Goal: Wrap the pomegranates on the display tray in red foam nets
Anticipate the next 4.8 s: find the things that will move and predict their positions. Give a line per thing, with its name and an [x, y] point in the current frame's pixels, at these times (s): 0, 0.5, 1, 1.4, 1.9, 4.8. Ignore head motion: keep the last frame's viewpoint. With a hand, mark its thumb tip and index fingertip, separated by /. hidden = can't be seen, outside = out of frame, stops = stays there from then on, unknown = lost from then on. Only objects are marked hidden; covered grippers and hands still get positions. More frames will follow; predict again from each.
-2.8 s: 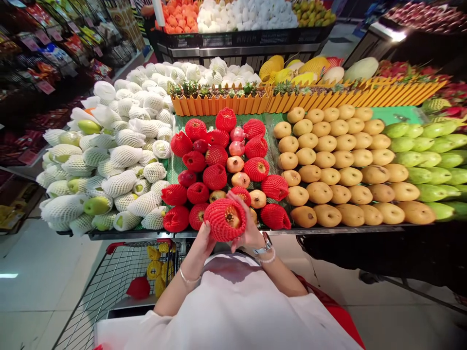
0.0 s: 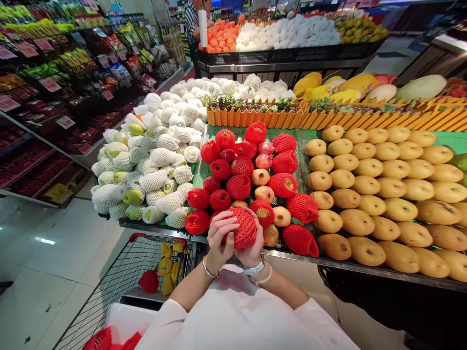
red foam net: [242, 227] [236, 221] [205, 208] [201, 162] [204, 172] [204, 172]
pomegranate: [242, 227] [236, 221] [205, 208] [201, 162] [204, 172] [204, 172]
left hand: [230, 233]/[239, 225] [232, 239]/[233, 210] [214, 221]/[197, 196] [200, 174]/[204, 158] [200, 180]/[201, 166] [165, 239]/[132, 234]

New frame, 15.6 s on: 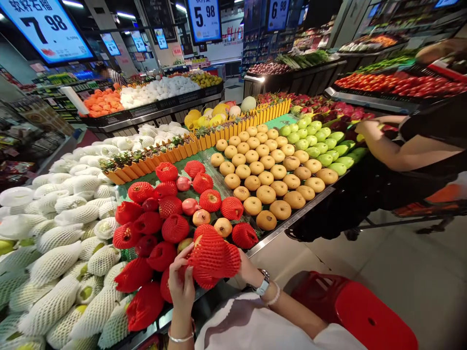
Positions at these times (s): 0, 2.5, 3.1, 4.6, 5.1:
red foam net: [213, 257] [217, 243] [165, 164] [182, 168] [182, 168]
pomegranate: [207, 252] [217, 242] [165, 164] [182, 168] [182, 168]
left hand: [191, 265]/[186, 263] [235, 260]/[196, 234] [179, 175]/[157, 161] outside unknown
right hand: [219, 260]/[217, 256] [233, 253]/[223, 219] [241, 230]/[233, 220] [202, 280]/[199, 280] [188, 326]/[185, 326]

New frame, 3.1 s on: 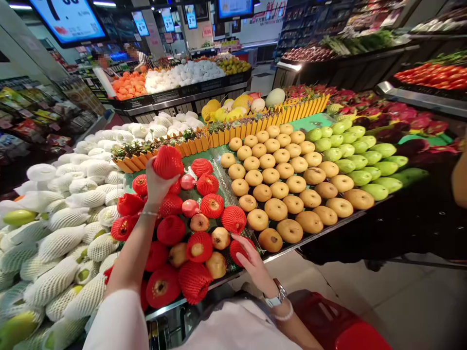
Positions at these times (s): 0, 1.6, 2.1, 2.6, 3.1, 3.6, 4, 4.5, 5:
red foam net: [168, 162] [189, 164] stops
pomegranate: [168, 162] [189, 164] stops
yellow foam net: hidden hidden hidden hidden [203, 295] [232, 266] [235, 272] [243, 266] [245, 266]
left hand: [180, 177]/[158, 160] outside unknown
right hand: [236, 253]/[231, 237] [186, 297]/[183, 295] [166, 339]/[163, 336] [165, 331]/[161, 335] [201, 311]/[206, 288] [232, 279]/[232, 269] [254, 261]/[254, 256] [260, 263]/[260, 236] [257, 254]/[254, 239]

